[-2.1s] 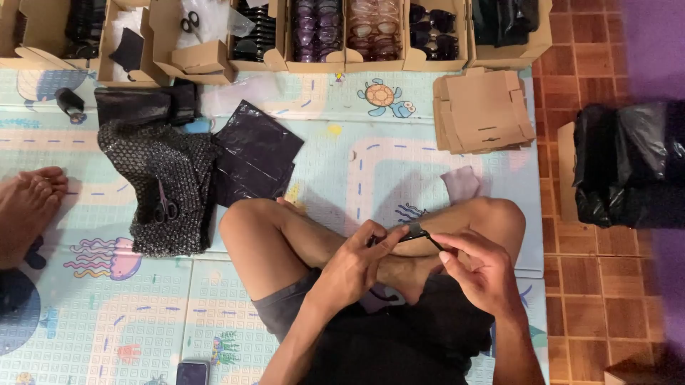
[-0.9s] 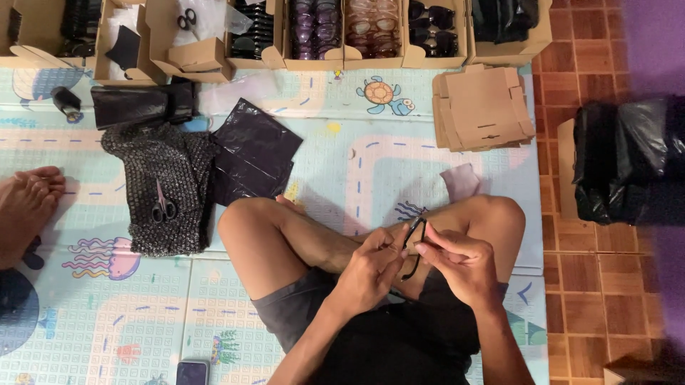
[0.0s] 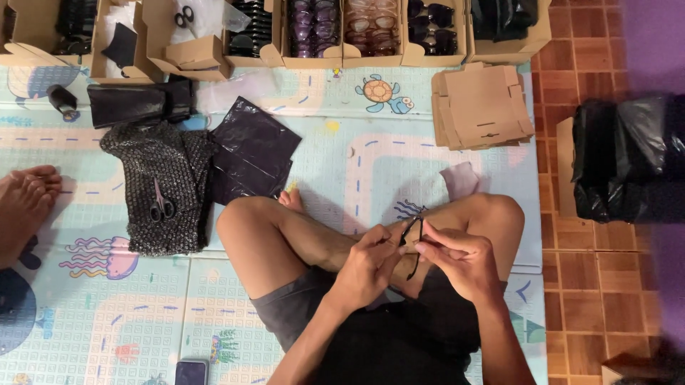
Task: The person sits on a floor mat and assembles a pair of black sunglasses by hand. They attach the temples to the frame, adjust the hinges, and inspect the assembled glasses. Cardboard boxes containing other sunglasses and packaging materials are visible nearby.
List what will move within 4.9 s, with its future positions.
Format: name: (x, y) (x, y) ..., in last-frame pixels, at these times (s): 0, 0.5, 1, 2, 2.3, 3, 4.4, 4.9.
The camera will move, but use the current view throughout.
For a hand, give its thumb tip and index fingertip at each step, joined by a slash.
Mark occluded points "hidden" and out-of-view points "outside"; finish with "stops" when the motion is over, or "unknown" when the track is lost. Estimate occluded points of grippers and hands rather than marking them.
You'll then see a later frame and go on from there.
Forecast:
black sunglasses: (410, 236) (402, 210) (389, 212) (400, 210) (406, 215) (414, 277) (435, 229) (387, 163)
left hand: (401, 251)/(408, 237) (377, 227)/(385, 211) (399, 221)/(397, 211) (398, 211)/(398, 205) (405, 222)/(402, 208) (422, 274)/(421, 255) (428, 242)/(437, 234) (349, 161)/(345, 149)
right hand: (420, 251)/(421, 225) (421, 237)/(426, 214) (412, 237)/(415, 214) (425, 225)/(424, 212) (434, 225)/(436, 213) (408, 295)/(440, 240) (438, 244)/(448, 198) (378, 174)/(390, 157)

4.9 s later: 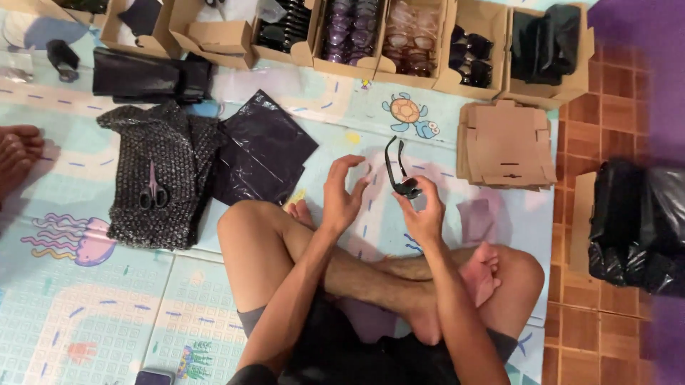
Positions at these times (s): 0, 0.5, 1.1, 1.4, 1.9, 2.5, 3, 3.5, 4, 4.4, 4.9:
black sunglasses: (405, 184) (387, 182) (390, 188) (390, 187) (389, 187) (392, 188) (403, 184) (395, 192) (392, 189) (391, 187) (397, 185)
left hand: (368, 177)/(367, 163) (383, 187)/(367, 171) (391, 201)/(383, 187) (394, 200)/(386, 188) (388, 191)/(371, 168) (398, 193)/(391, 181) (392, 189)/(394, 176) (379, 180)/(383, 188) (367, 168)/(369, 169) (359, 166)/(361, 165) (362, 165)/(366, 162)

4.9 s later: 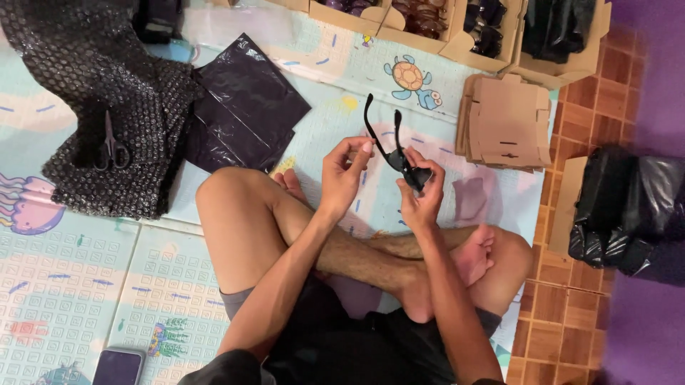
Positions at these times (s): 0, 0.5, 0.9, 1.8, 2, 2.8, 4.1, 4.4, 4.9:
black sunglasses: (407, 168) (420, 164) (399, 165) (392, 173) (395, 173) (413, 177) (408, 172) stops
left hand: (371, 143)/(374, 140) (372, 170)/(375, 150) (404, 182)/(406, 174) (393, 163)/(391, 155) (381, 149)/(373, 151) (397, 183)/(411, 168) (407, 187)/(410, 176) (401, 182)/(402, 176) (394, 171)/(398, 170)
right hand: (399, 177)/(417, 164) (438, 161)/(420, 150) (431, 157)/(402, 155) (387, 173)/(387, 173) (394, 174)/(389, 175) (403, 167)/(396, 155) (417, 173)/(401, 158) stops

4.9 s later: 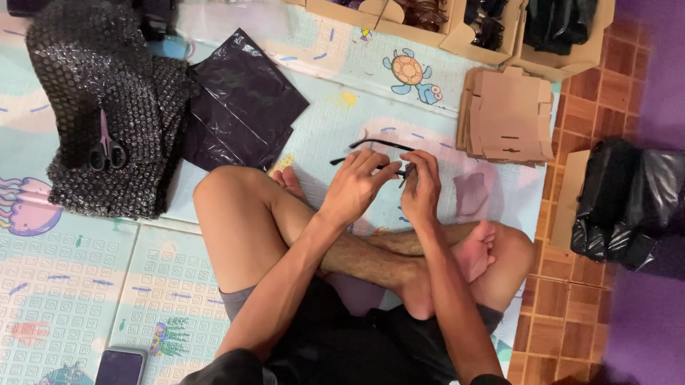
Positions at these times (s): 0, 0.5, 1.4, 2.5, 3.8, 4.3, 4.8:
black sunglasses: (406, 167) (431, 163) (413, 169) (420, 168) (395, 182) (405, 177) (417, 169)
left hand: (392, 169)/(397, 167) (400, 187)/(400, 186) (392, 179)/(383, 164) (411, 192)/(415, 177) (369, 168)/(371, 162) (372, 161)/(373, 156) (376, 163)/(378, 158)
right hand: (417, 166)/(402, 156) (428, 156)/(423, 149) (407, 169)/(396, 160) (422, 166)/(410, 155) (386, 179)/(391, 171) (391, 173)/(399, 165) (409, 163)/(413, 158)

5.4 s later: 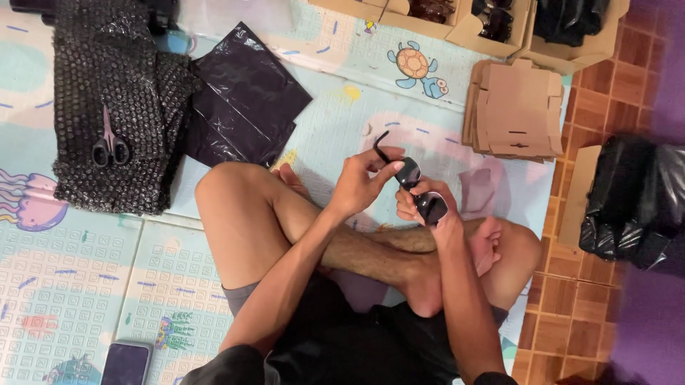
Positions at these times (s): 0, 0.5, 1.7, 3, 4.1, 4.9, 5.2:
black sunglasses: (418, 189) (400, 162) (425, 159) (426, 155) (413, 162) (417, 158) (414, 181)
left hand: (401, 165)/(403, 156) (368, 145)/(372, 141) (394, 161)/(405, 154) (411, 178)/(412, 158) (389, 172)/(390, 166) (391, 158)/(388, 155) (402, 161)/(392, 147)
right hand: (416, 192)/(410, 201) (403, 175)/(403, 153) (415, 167)/(416, 159) (430, 161)/(425, 163) (399, 161)/(398, 163) (415, 158)/(413, 165) (408, 181)/(411, 181)

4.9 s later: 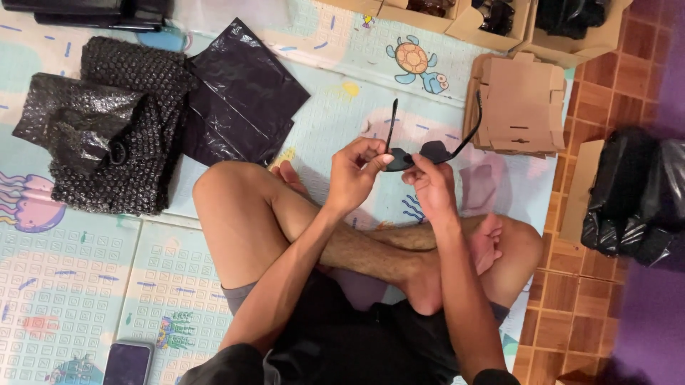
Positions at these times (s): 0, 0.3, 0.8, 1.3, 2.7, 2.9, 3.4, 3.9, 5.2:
black sunglasses: (416, 155) (413, 178) (405, 201) (414, 147) (411, 173) (409, 176) (402, 169) (396, 171) (411, 154)
left hand: (389, 155)/(387, 152) (400, 158)/(391, 144) (402, 168)/(394, 148) (377, 151)/(380, 146) (408, 165)/(407, 168) (409, 164)/(407, 169) (400, 166)/(396, 158) (395, 166)/(390, 158) (402, 169)/(404, 156)
right hand: (415, 155)/(413, 162) (407, 178)/(410, 178) (401, 204)/(400, 206) (408, 168)/(402, 162) (401, 179)/(402, 179) (397, 180)/(398, 181) (396, 184)/(391, 175) (401, 180)/(390, 181) (410, 167)/(405, 163)

